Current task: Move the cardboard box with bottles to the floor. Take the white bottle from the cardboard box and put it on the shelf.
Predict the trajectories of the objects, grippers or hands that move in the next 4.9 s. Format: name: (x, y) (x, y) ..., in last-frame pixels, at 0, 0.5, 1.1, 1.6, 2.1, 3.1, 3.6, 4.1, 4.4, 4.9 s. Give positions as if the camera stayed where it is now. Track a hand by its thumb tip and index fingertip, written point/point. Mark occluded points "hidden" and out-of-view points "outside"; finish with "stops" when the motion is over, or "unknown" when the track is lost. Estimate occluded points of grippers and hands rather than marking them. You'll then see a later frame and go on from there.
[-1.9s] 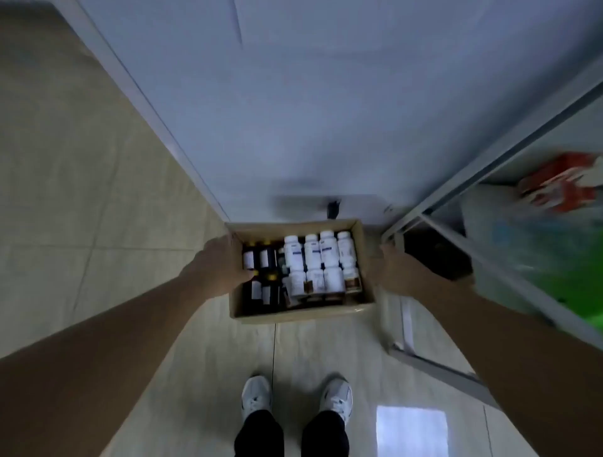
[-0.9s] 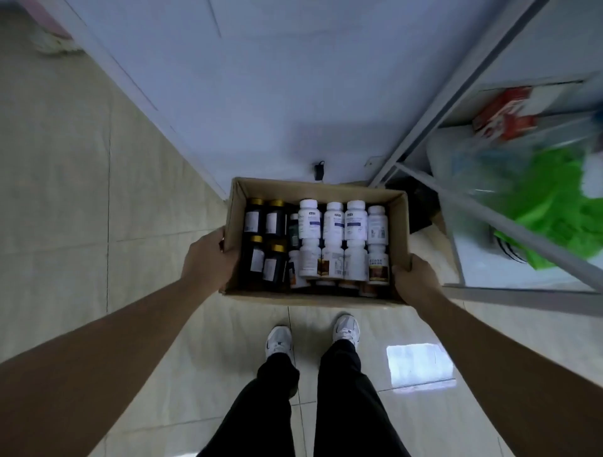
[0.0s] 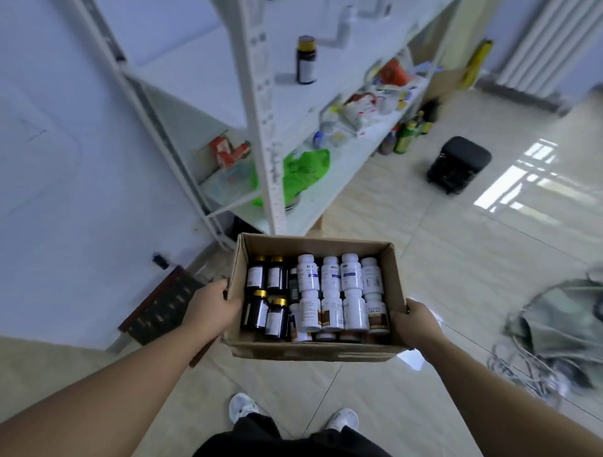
open cardboard box of bottles: (315, 297) (413, 244) (482, 172) (515, 124) (509, 112) (475, 149) stops
white bottle with blue label: (307, 273) (307, 273) (307, 273) (307, 273) (307, 273) (307, 273) (307, 273) (482, 132) (482, 134) (487, 120)
white bottle with blue label: (331, 274) (331, 274) (331, 274) (331, 274) (331, 274) (331, 274) (331, 274) (489, 136) (488, 137) (498, 124)
left hand: (238, 296)/(236, 289) (351, 221)/(350, 221) (441, 129)/(444, 128) (487, 85)/(492, 83) (490, 74)/(491, 74) (458, 122)/(456, 122) (482, 110)/(476, 111) (487, 130)/(479, 131) (486, 132)/(480, 131) (490, 120)/(486, 117)
right hand: (398, 315)/(394, 319) (508, 277)/(499, 278) (562, 194)/(557, 194) (587, 131)/(581, 131) (567, 113)/(562, 113) (518, 148)/(515, 147) (517, 121)/(516, 121) (493, 133)/(496, 134) (495, 135)/(495, 132) (499, 118)/(503, 119)

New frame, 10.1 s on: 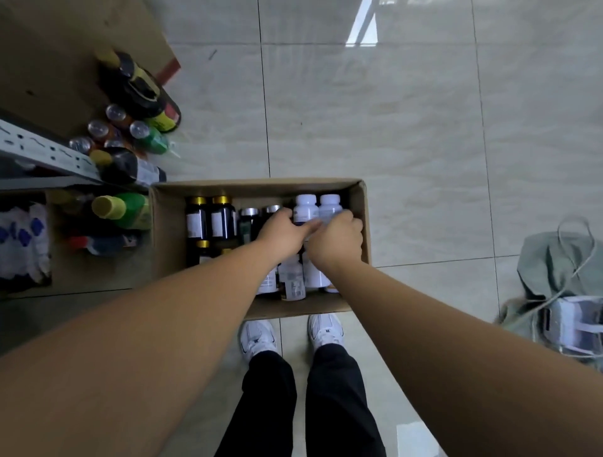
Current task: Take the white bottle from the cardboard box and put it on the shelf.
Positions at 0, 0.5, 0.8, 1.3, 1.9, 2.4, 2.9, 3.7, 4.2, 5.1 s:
white bottle with blue label: (305, 213) (289, 222) (268, 217) hidden hidden hidden hidden hidden hidden hidden
white bottle with blue label: (330, 210) (317, 214) (316, 213) hidden hidden hidden hidden hidden hidden hidden
left hand: (320, 217)/(298, 219) (301, 233)/(288, 222) (283, 237)/(268, 212) unknown
right hand: (320, 226)/(338, 220) (308, 228)/(327, 217) (307, 230)/(327, 210) unknown

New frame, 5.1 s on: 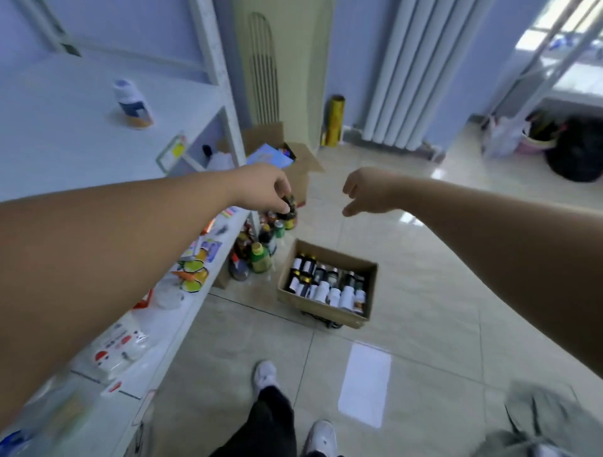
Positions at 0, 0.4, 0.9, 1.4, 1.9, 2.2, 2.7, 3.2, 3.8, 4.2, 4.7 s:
white bottle with brown label: (322, 291) (322, 291) (325, 292) (323, 294) (319, 187) (282, 73) outside outside outside outside outside
white bottle with brown label: (334, 298) (334, 298) (336, 296) (335, 293) (343, 177) (314, 51) outside outside outside outside hidden
left hand: (291, 210)/(288, 194) (319, 247)/(316, 243) (331, 290)/(323, 281) (326, 299)/(324, 285) (322, 193)/(320, 177) (283, 85)/(282, 59) outside unknown
right hand: (341, 214)/(347, 195) (358, 259)/(364, 254) (335, 299)/(340, 288) (333, 301)/(336, 288) (343, 187)/(339, 168) (314, 74)/(308, 42) outside outside outside outside outside

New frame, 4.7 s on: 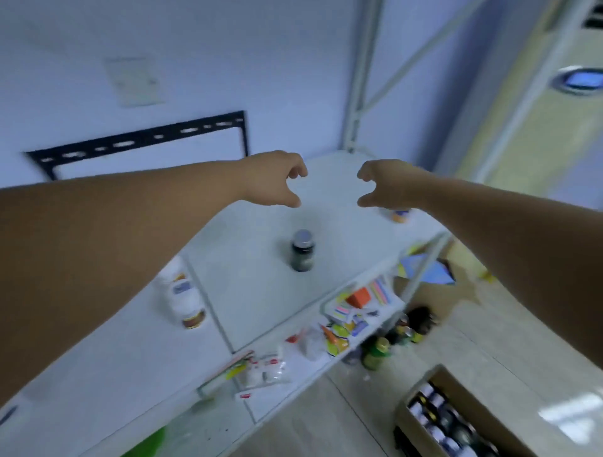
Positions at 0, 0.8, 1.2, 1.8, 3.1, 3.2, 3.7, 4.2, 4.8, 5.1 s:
white bottle with brown label: outside outside outside outside (462, 122) (390, 116) (172, 162) (173, 205) (156, 206) hidden
white bottle with brown label: outside outside outside outside (476, 114) (411, 108) (216, 150) (168, 191) hidden hidden
left hand: (300, 203)/(303, 175) (570, 429)/(560, 413) outside/(493, 454) outside (443, 152)/(436, 124) (379, 145)/(372, 116) (185, 185)/(177, 161) (182, 223)/(175, 211) (185, 179)/(181, 160) (325, 176)/(329, 156)
right hand: (359, 201)/(361, 174) outside outside outside (460, 133)/(464, 96) (401, 125)/(401, 90) (216, 162)/(207, 136) (175, 198)/(161, 185) (230, 170)/(227, 157) (365, 169)/(366, 156)

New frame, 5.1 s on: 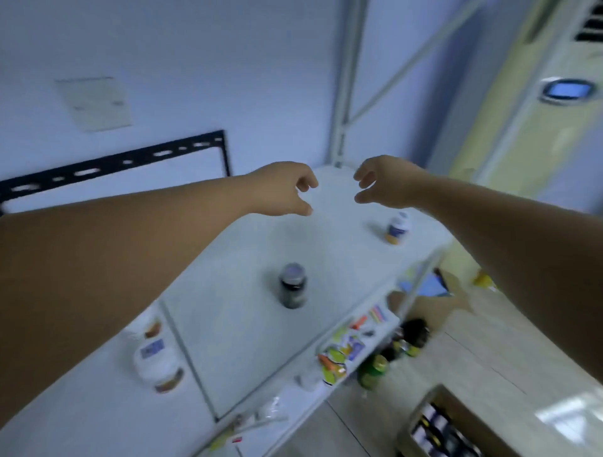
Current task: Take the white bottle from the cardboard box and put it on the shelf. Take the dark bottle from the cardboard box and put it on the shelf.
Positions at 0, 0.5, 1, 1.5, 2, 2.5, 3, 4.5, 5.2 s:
dark bottle with silver cap: (471, 456) (471, 456) (471, 456) (471, 456) (479, 455) (488, 454) (573, 326) (288, 247) (284, 258)
dark bottle with silver cap: outside outside outside outside outside outside outside (279, 213) (279, 226)
left hand: (313, 208)/(317, 184) (587, 352)/(585, 333) outside/(553, 446) outside outside/(475, 449) outside/(489, 446) (567, 347)/(568, 316) (287, 269)/(278, 237) (322, 203)/(326, 182)
right hand: (357, 198)/(357, 182) outside outside outside outside outside (602, 355)/(596, 332) (280, 229)/(271, 210) (364, 204)/(362, 187)

